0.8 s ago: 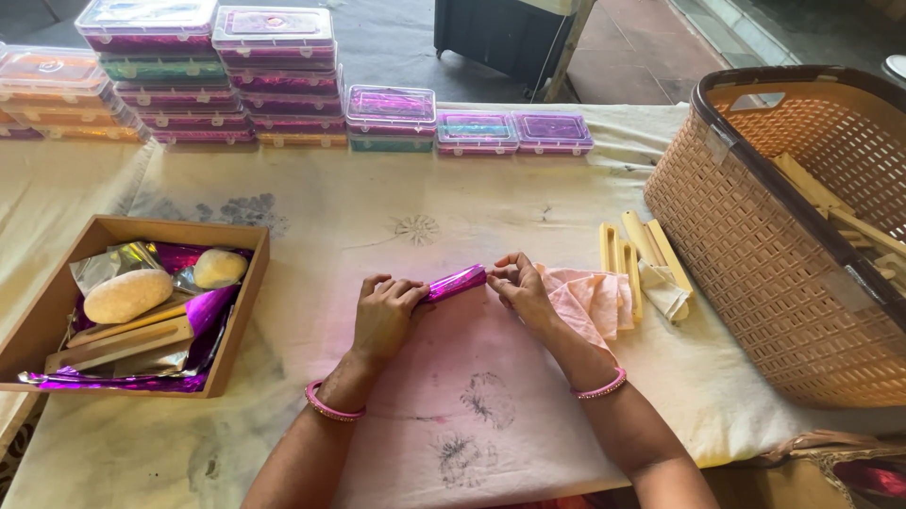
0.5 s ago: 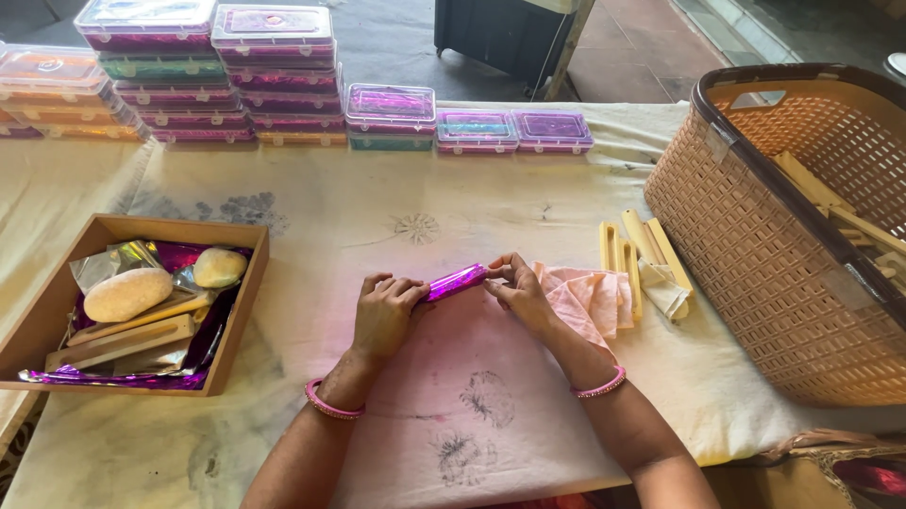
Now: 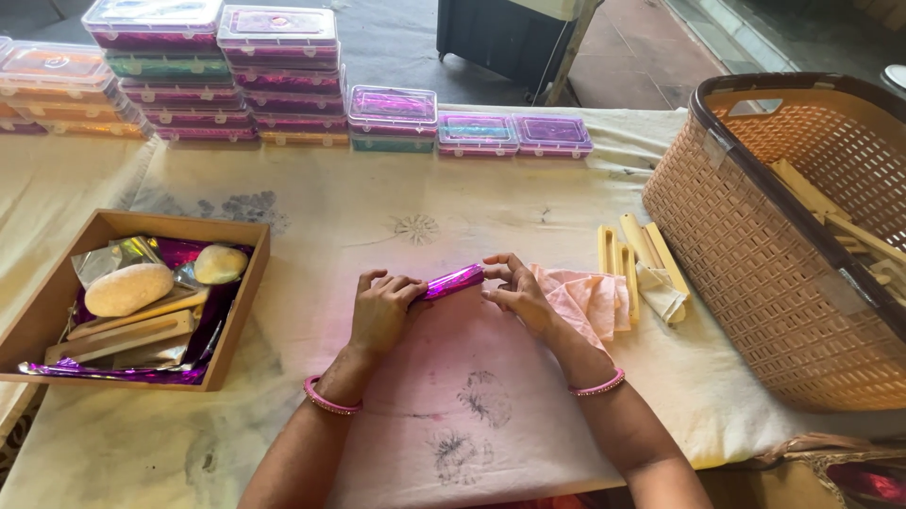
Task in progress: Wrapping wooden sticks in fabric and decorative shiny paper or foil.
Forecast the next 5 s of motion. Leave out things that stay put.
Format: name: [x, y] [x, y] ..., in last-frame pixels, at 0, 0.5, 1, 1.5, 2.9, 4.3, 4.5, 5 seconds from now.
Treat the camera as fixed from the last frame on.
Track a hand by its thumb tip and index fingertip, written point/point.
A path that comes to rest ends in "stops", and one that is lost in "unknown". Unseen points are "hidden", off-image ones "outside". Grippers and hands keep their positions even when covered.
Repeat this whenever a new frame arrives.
left hand: [431, 302]/[427, 288] [430, 301]/[427, 288] [446, 297]/[435, 267] [447, 307]/[413, 240] [427, 292]/[417, 257] [420, 287]/[421, 272] [422, 289]/[420, 273] [434, 301]/[433, 287]
right hand: [487, 293]/[487, 265] [488, 295]/[483, 266] [463, 297]/[461, 276] [470, 293]/[469, 270] [467, 304]/[467, 283] [480, 304]/[520, 244] [481, 297]/[512, 257] [462, 308]/[462, 288]

